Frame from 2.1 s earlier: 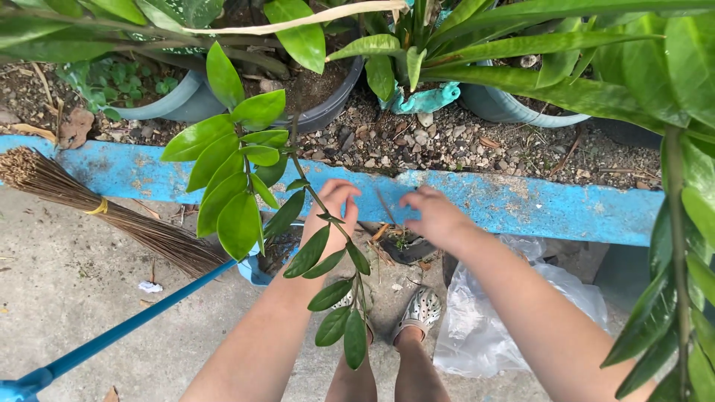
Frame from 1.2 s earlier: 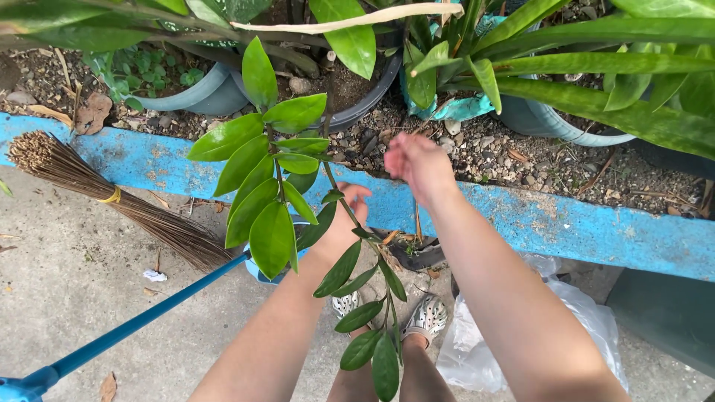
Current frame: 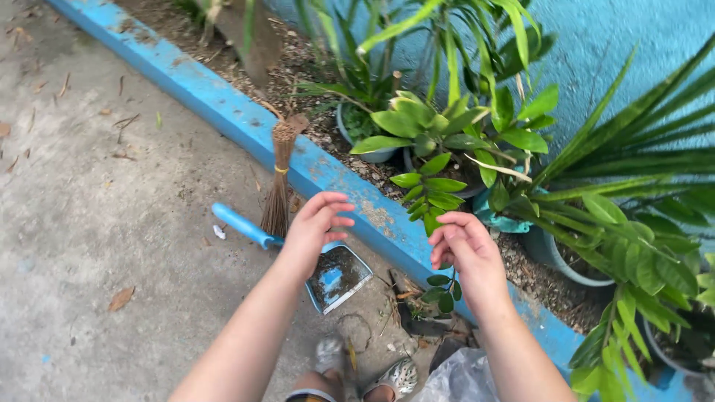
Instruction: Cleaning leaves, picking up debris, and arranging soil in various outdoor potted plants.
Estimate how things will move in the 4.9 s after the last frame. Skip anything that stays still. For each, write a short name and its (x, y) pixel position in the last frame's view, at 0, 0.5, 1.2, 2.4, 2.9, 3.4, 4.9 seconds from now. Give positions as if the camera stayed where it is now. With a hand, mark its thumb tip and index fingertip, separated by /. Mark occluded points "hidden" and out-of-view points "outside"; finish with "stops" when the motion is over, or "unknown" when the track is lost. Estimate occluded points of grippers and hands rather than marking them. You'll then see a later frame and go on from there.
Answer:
light blue pot with long-leaved plant: (366, 128) (366, 128) (366, 128) (390, 153) (351, 101) (342, 89) (325, 78)
left hand: (333, 205)/(345, 198) (176, 183)/(192, 176) (258, 124)/(267, 125) (377, 143)/(374, 137) (328, 106)/(332, 102) (305, 102)/(307, 96) (312, 94)/(314, 87)
right hand: (451, 230)/(444, 220) (352, 187)/(347, 181) (383, 157)/(382, 159) (404, 185)/(417, 192) (365, 141)/(374, 142) (346, 139)/(356, 143) (348, 128)/(354, 131)

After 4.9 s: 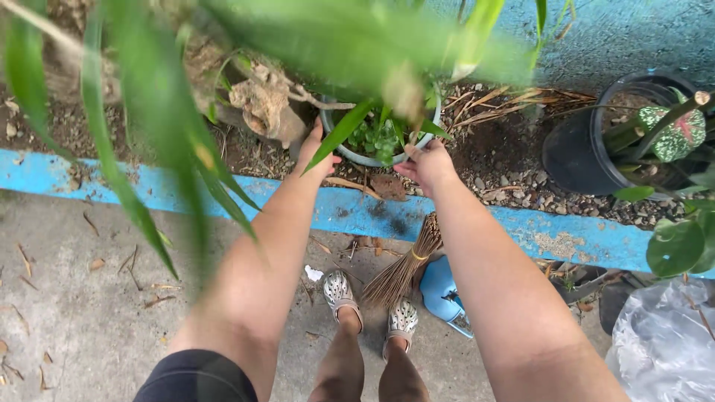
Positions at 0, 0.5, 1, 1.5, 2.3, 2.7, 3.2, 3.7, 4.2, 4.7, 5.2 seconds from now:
light blue pot with long-leaved plant: (380, 117) (390, 128) stops
left hand: (329, 131)/(321, 118) (354, 144)/(348, 136) (377, 153)/(372, 124) (360, 133)/(365, 121) (347, 190)/(344, 191) (359, 184)/(355, 172) (357, 132)/(356, 130) (348, 139)/(353, 137) (348, 239)/(348, 225) (376, 160)/(374, 157) (371, 144)/(368, 141)
right hand: (409, 148)/(412, 145) (395, 145)/(400, 140) (391, 158)/(386, 133) (407, 150)/(405, 144) (387, 224)/(381, 218) (399, 157)/(396, 145) (408, 147)/(404, 144) (401, 148)/(399, 148) (391, 221)/(386, 213) (406, 150)/(403, 134) (410, 142)/(408, 128)

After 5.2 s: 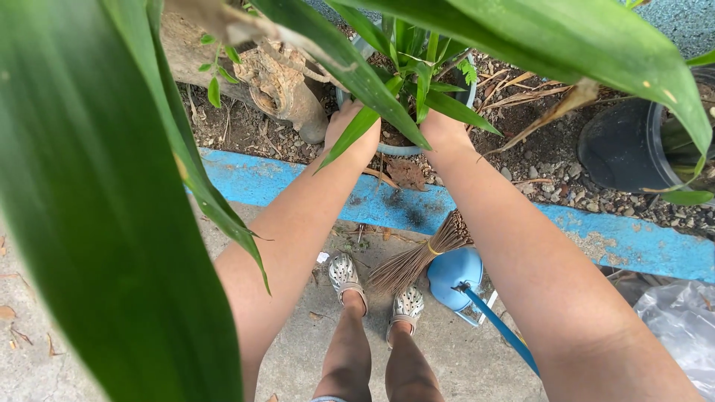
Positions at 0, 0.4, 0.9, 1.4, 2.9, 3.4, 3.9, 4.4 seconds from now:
left hand: (372, 112)/(369, 108) (363, 117)/(367, 109) (356, 171)/(353, 163) (367, 120)/(365, 88) (356, 125)/(359, 108) (354, 84)/(350, 78) (349, 101)/(348, 106) (334, 205)/(335, 199)
right hand: (416, 112)/(416, 97) (427, 128)/(426, 132) (438, 135)/(434, 128) (467, 41)/(444, 37) (491, 32)/(477, 28) (445, 165)/(424, 151) (443, 153)/(432, 152) (451, 126)/(443, 129)

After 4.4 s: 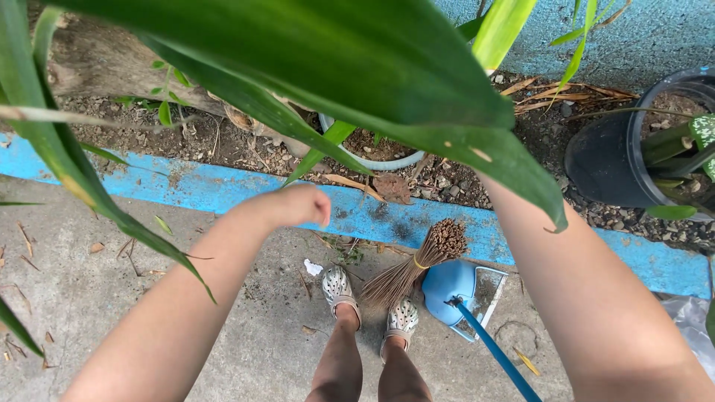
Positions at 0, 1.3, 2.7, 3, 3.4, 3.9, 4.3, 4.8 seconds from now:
left hand: (328, 219)/(328, 213) (332, 147)/(331, 162) (341, 167)/(341, 164) (324, 150)/(322, 147) (305, 117)/(306, 105) (309, 120)/(315, 118) (314, 145)/(320, 139) (358, 199)/(365, 194)
right hand: (440, 141)/(433, 143) (456, 186)/(451, 185) (401, 173)/(396, 170) (385, 115)/(377, 97) (369, 104)/(374, 66) (374, 108)/(374, 104) (346, 199)/(347, 180) (446, 219)/(442, 212)

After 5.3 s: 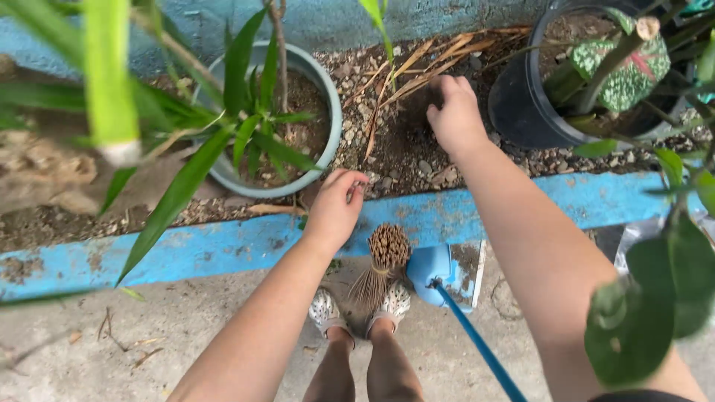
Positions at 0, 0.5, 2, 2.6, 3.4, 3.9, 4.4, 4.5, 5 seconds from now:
stick broom with yellow band: (382, 266) (382, 266) (382, 266) (418, 242) (420, 313) (465, 245) outside (593, 350) outside
broad brown dead leaf: (323, 202) (323, 202) (323, 202) (318, 215) (264, 320) stops
left hand: (361, 188)/(364, 180) (365, 182)/(367, 175) (349, 223)/(343, 205) (338, 248)/(337, 219) (422, 346)/(411, 258) outside/(528, 271) outside outside (389, 287)/(387, 214)
right hand: (431, 111)/(431, 89) (412, 106)/(404, 67) (372, 203)/(360, 189) (416, 259)/(410, 227) outside/(491, 363) unknown

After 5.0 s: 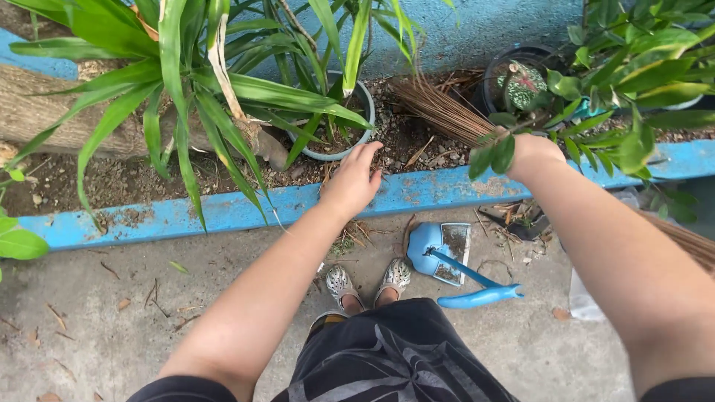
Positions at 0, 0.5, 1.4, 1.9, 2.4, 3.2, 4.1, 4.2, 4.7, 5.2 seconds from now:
stick broom with yellow band: (559, 176) (568, 164) (576, 186) (544, 187) (514, 191) (458, 211) (494, 191) (500, 189) (523, 182) (448, 216)
left hand: (377, 176)/(378, 144) (360, 176)/(359, 150) (343, 185)/(340, 162) (300, 196)/(295, 176) (271, 214)/(265, 197) (260, 228)/(257, 215) (263, 231)/(264, 218) (266, 229)/(269, 216) (272, 225)/(274, 212) (267, 228)/(269, 216)
right hand: (498, 142)/(510, 143) (535, 182)/(526, 157) (524, 197)/(521, 167) (490, 202)/(486, 163) (468, 213)/(459, 172) (391, 217)/(389, 185) (455, 210)/(449, 172) (457, 204)/(453, 168) (486, 199)/(484, 158) (412, 234)/(391, 197)

